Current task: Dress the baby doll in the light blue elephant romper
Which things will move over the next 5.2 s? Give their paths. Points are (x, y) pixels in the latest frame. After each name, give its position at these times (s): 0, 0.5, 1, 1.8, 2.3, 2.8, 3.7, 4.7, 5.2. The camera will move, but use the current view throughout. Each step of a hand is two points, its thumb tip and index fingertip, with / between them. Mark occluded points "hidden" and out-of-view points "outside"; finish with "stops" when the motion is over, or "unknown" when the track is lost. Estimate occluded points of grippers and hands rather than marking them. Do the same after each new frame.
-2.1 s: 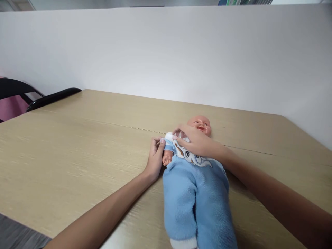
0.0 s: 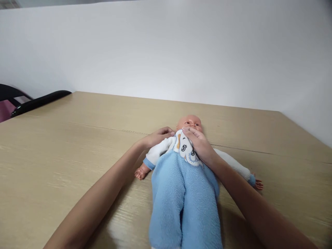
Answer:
baby doll: (187, 155) (188, 156) (187, 156) (187, 156) (188, 159) (186, 161) (189, 164) (186, 161) (185, 160)
light blue elephant romper: (185, 184) (187, 184) (186, 184) (186, 185) (185, 186) (184, 190) (185, 195) (181, 192) (182, 192)
left hand: (177, 134)/(175, 136) (172, 142)/(173, 137) (165, 161)/(162, 159) (166, 160)/(168, 151) (169, 153)/(163, 147) (216, 157)/(213, 151) (228, 157)/(226, 155) (214, 147)/(207, 148) (208, 144)/(208, 139)
right hand: (182, 129)/(180, 136) (187, 138)/(196, 147) (185, 139)/(193, 147) (184, 139)/(192, 147) (211, 158)/(213, 155) (249, 185)/(246, 173) (221, 162)/(213, 159) unknown

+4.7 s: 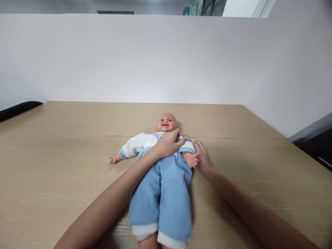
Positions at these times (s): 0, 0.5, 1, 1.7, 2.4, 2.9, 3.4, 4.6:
left hand: (187, 138)/(182, 140) (182, 136)/(182, 132) (180, 137)/(181, 133) (182, 139)/(181, 137) (191, 143)/(190, 141) (191, 152)/(187, 152) (195, 151)/(198, 145) (187, 138)/(183, 127)

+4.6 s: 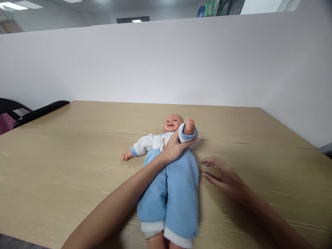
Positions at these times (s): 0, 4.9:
right hand: (205, 174)/(202, 163) (185, 172)/(194, 178)

